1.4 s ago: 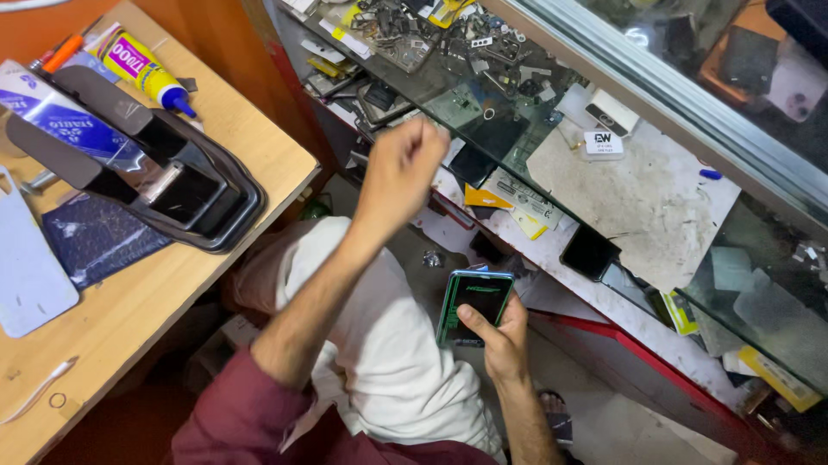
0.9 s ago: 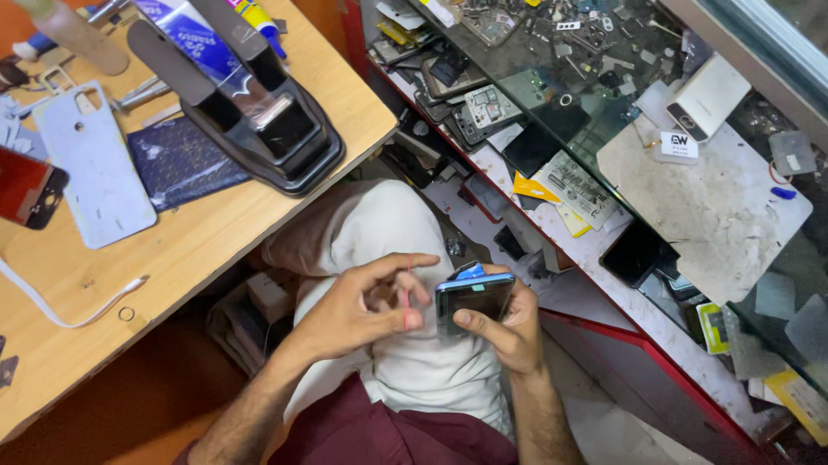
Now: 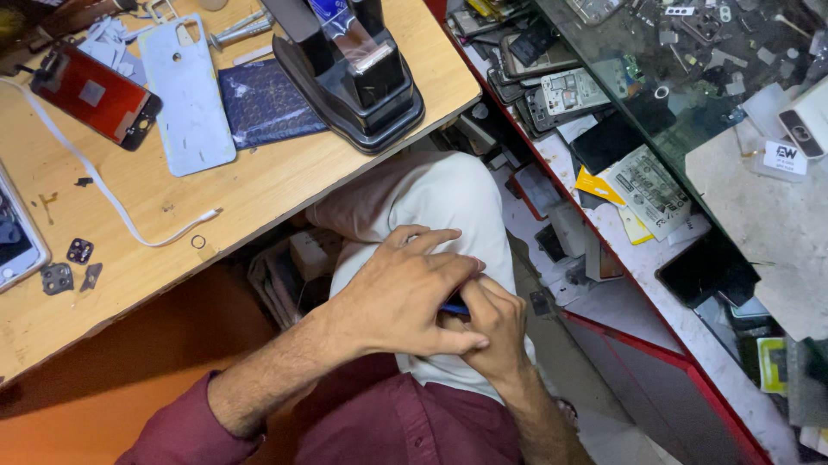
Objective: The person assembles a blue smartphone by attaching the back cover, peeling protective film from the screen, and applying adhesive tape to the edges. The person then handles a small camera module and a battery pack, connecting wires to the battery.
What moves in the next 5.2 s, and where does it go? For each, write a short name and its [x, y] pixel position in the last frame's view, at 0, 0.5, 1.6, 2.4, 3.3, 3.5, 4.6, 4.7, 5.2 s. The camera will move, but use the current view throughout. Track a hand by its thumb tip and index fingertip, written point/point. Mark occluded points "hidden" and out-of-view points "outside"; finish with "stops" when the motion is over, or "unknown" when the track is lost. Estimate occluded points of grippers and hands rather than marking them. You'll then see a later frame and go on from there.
blue smartphone: [454, 309] [545, 268] [453, 382] [459, 285] [435, 282] [436, 273] [479, 278] [482, 277] [514, 250]
pink rubber band: [489, 264] [495, 259] [465, 330] [454, 276] [450, 273] [445, 271] [475, 267] [470, 266] [484, 234]
left hand: [476, 345]/[461, 268] [373, 265]/[392, 279] [412, 332]/[474, 291] [444, 311]/[445, 221] [419, 294]/[438, 246] [428, 306]/[430, 245] [447, 294]/[447, 274] [453, 292]/[450, 272] [477, 269]/[472, 243]
right hand: [444, 305]/[456, 283] [541, 270]/[546, 239] [465, 392]/[475, 348] [477, 293]/[474, 262] [452, 280]/[452, 260] [448, 273]/[446, 248] [472, 281]/[492, 259] [475, 279]/[495, 257] [487, 255]/[513, 223]

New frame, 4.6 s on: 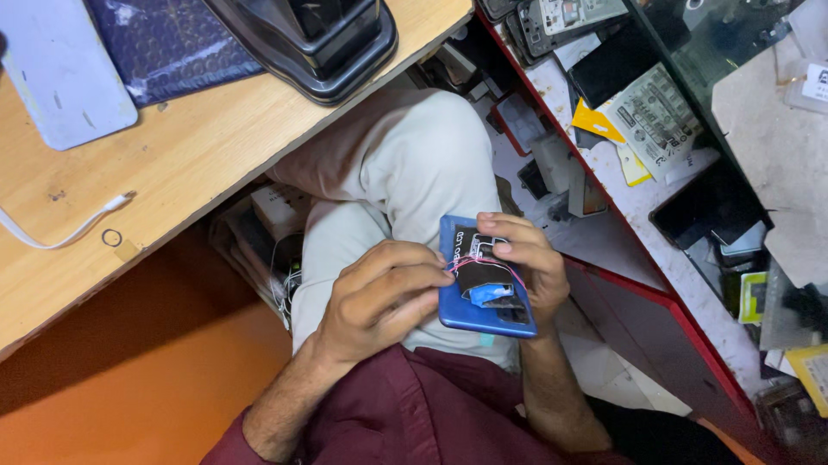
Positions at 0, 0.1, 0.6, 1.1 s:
blue smartphone: [485, 276] [489, 274] [531, 240] [547, 283]
pink rubber band: [479, 262] [472, 260] [493, 224] [539, 271]
left hand: [445, 299]/[445, 278] [452, 296]/[449, 274] [484, 270]/[478, 239] [534, 285]/[524, 261]
right hand: [475, 278]/[500, 248] [478, 273]/[503, 245] [494, 245]/[526, 200] [577, 254]/[545, 227]

